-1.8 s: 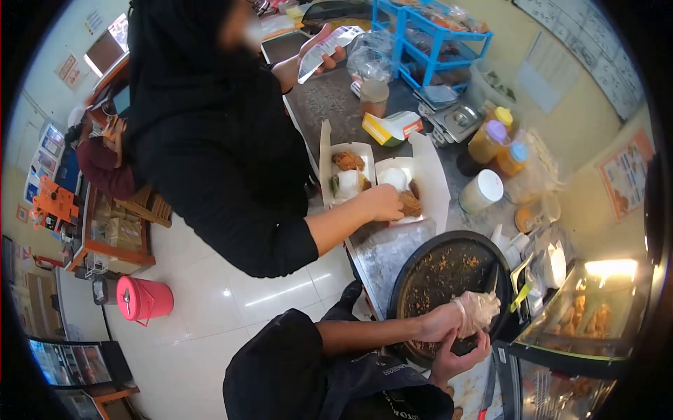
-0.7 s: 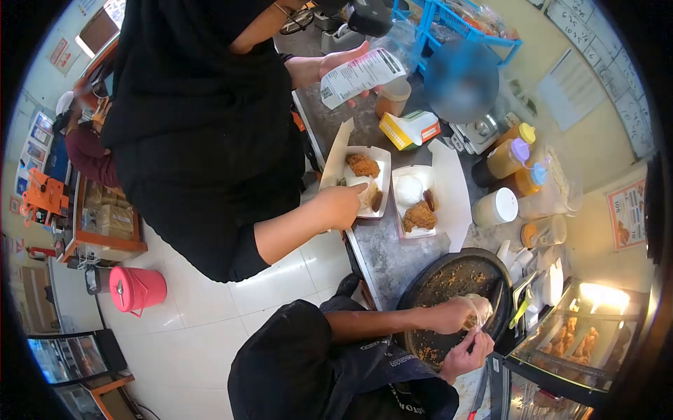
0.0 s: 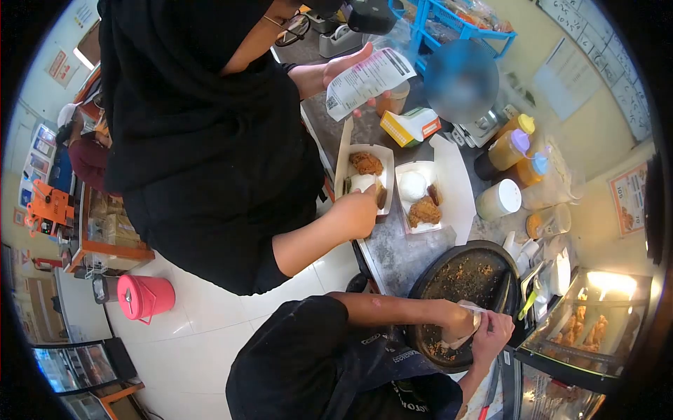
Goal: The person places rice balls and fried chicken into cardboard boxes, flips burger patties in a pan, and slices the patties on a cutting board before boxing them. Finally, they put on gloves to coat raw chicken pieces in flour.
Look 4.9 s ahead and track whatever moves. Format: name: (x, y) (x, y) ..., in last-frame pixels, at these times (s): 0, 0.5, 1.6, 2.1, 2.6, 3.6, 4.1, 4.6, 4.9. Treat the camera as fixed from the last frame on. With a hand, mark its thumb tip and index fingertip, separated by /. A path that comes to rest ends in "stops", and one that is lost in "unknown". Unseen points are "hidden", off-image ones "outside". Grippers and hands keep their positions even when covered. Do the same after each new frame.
left hand: (456, 339)/(457, 332) (491, 307)/(501, 297) (481, 284)/(494, 292) (479, 291)/(488, 298) (481, 299)/(497, 280) (430, 216)/(437, 217) (432, 223)/(442, 220) (465, 270)/(472, 244) (448, 248)/(488, 258)
right hand: (486, 314)/(487, 314) (488, 330)/(489, 329) (463, 318)/(467, 320) (453, 321)/(457, 324) (439, 324)/(442, 325) (463, 333)/(471, 331) (467, 325)/(473, 324) (475, 327)/(480, 328) (469, 329)/(474, 330)

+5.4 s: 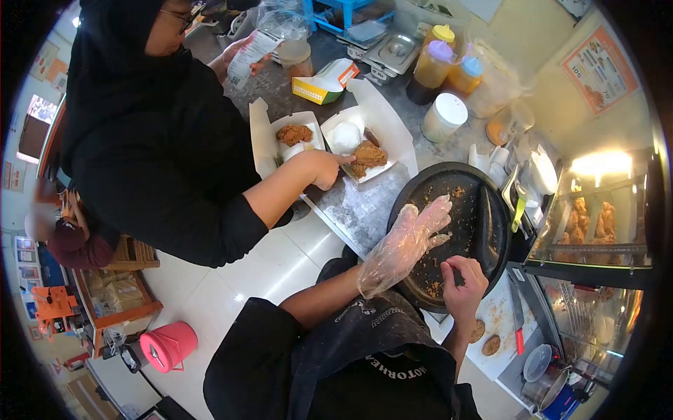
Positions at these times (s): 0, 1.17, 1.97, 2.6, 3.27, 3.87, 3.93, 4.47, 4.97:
fried chicken piece: (368, 156) (368, 156) (368, 156) (368, 156) (368, 156) (368, 156) (369, 155) (375, 144) (473, 280)
left hand: (406, 207)/(441, 201) (427, 218)/(452, 215) (517, 327)/(530, 307) (502, 364)/(518, 345) (444, 281)/(440, 264) (378, 159)/(370, 146) (384, 156)/(380, 146) (384, 163)/(377, 144) (479, 292)/(493, 275)
right hand: (445, 265)/(451, 264) (443, 276)/(450, 273) (557, 370)/(569, 364) (570, 358)/(573, 358) (558, 364)/(560, 362) (535, 370)/(539, 367) (535, 366)/(541, 364) (576, 293)/(583, 294) (584, 302)/(581, 309)

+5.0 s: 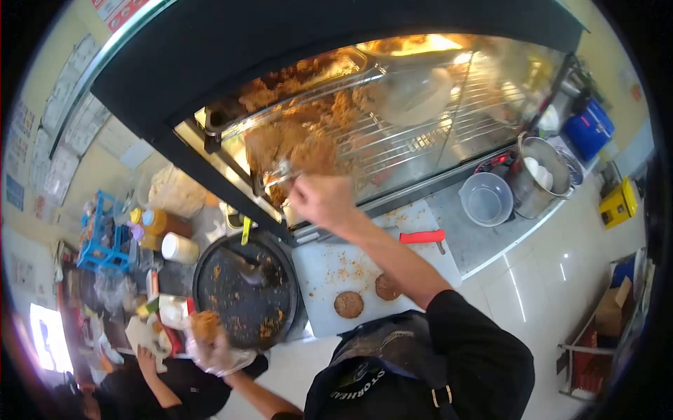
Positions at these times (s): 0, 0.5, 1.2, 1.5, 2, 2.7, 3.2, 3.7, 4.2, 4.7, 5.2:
fried chicken piece: (206, 325) (346, 239) (413, 137) (420, 135) (432, 132) (432, 132) (432, 132) (432, 132) (432, 132) (432, 132) hidden
fried chicken piece: hidden hidden hidden hidden hidden hidden (517, 93) (510, 94) (503, 96) (515, 169) (291, 364)
sliding glass door with red handle: (363, 126) (472, 99) (495, 102) stops
sliding glass door with red handle: (496, 100) (496, 100) (496, 100) (496, 100) (501, 103) (458, 115) (403, 116) (382, 111) (382, 111) (382, 111) hidden
left hand: (218, 325)/(194, 317) (353, 252)/(330, 229) (424, 146)/(402, 126) (426, 139)/(415, 121) (404, 165)/(387, 156) (338, 327)/(329, 317) (493, 209)/(482, 194) (476, 107)/(470, 90) (493, 115)/(482, 94) (490, 202)/(474, 164) (325, 330)/(269, 326)
right hand: (296, 188)/(307, 193) (417, 143)/(424, 146) (476, 269)/(477, 274) (497, 253)/(497, 257) (544, 115)/(549, 110) (515, 125)/(520, 115) (495, 158)/(498, 142) (539, 202)/(538, 186) (548, 218)/(547, 212) (526, 220)/(524, 214) (423, 285)/(421, 283)

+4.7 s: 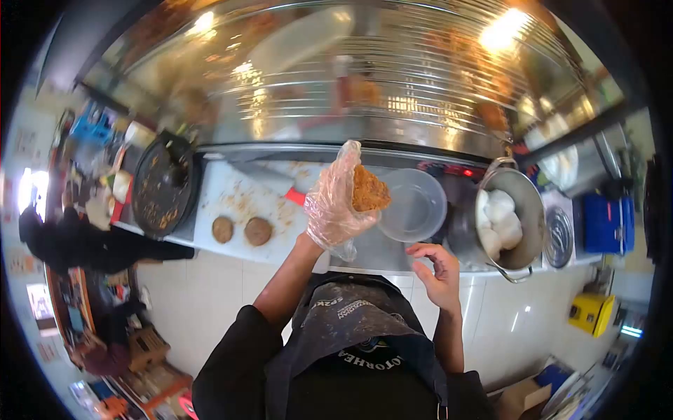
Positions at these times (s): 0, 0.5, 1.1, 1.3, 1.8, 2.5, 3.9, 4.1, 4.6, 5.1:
fried chicken piece: (367, 190) (115, 248) (82, 223) (82, 208) (85, 194) (83, 189) (106, 180) (113, 182) stops
left hand: (371, 212)/(354, 152) (165, 239)/(132, 217) (110, 219)/(93, 220) (105, 206)/(92, 210) (109, 197)/(97, 202) (106, 195)/(98, 196) (124, 184)/(126, 176) (128, 186)/(130, 179) (123, 190)/(117, 185) (128, 194)/(128, 188)
right hand: (413, 266)/(416, 256) (246, 249)/(246, 246) (137, 197)/(137, 194) (127, 191)/(128, 189) (121, 175)/(124, 173) (122, 174)/(124, 171) (131, 205)/(132, 201) (139, 207)/(140, 203) (150, 206)/(153, 201) (142, 208)/(144, 203)

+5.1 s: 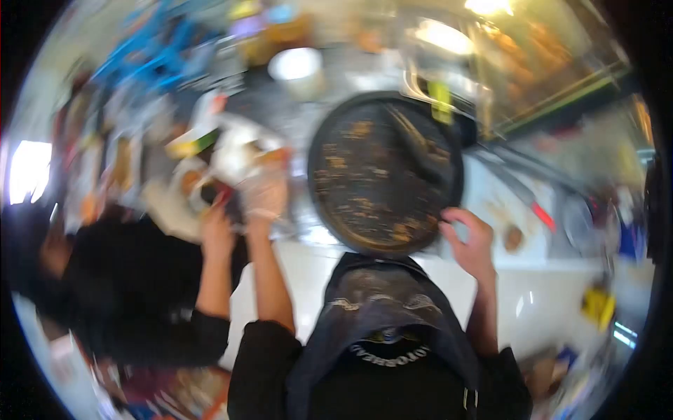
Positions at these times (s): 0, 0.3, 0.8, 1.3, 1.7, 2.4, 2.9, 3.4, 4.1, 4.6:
red-handled knife: (520, 192) (520, 192) (519, 194) (530, 221) (519, 239) (510, 245) (516, 248) (520, 240) (513, 254) (510, 251)
left hand: (274, 177)/(271, 166) (295, 171)/(284, 158) (459, 235)/(458, 225) (512, 255)/(522, 244) (503, 244)/(506, 240) (531, 211)/(534, 195) (534, 211)/(535, 196) (541, 205)/(544, 187) (530, 222)/(530, 208) (525, 212)/(527, 197)
right hand: (447, 227)/(451, 219) (469, 263)/(472, 258) (545, 224)/(546, 210) (550, 249)/(550, 242) (536, 268)/(537, 268) (525, 260)/(525, 256) (530, 259)/(531, 257) (534, 254)/(537, 254) (529, 266)/(531, 265) (525, 263)/(525, 262)

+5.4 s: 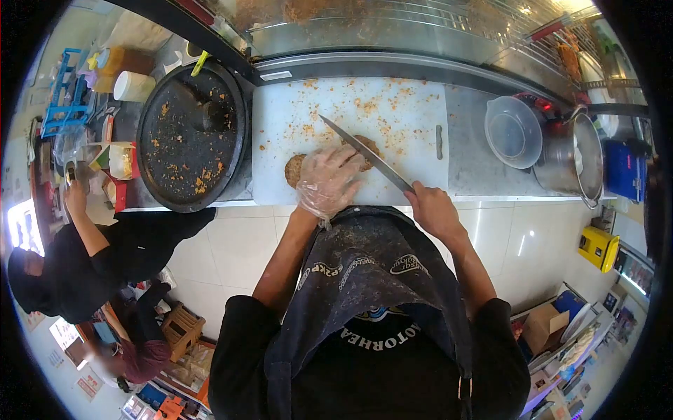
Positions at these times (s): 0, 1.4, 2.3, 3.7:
red-handled knife: (379, 164) (374, 160) (378, 164) (348, 187)
round brown burger patty: (297, 171) (297, 171) (300, 174) (317, 168)
left hand: (359, 177)/(357, 160) (357, 176)/(356, 164) (306, 190)/(278, 167) (319, 130)/(316, 110)
right hand: (408, 194)/(418, 194) (402, 191)/(411, 192) (404, 201)/(413, 203) (360, 203)/(370, 202)

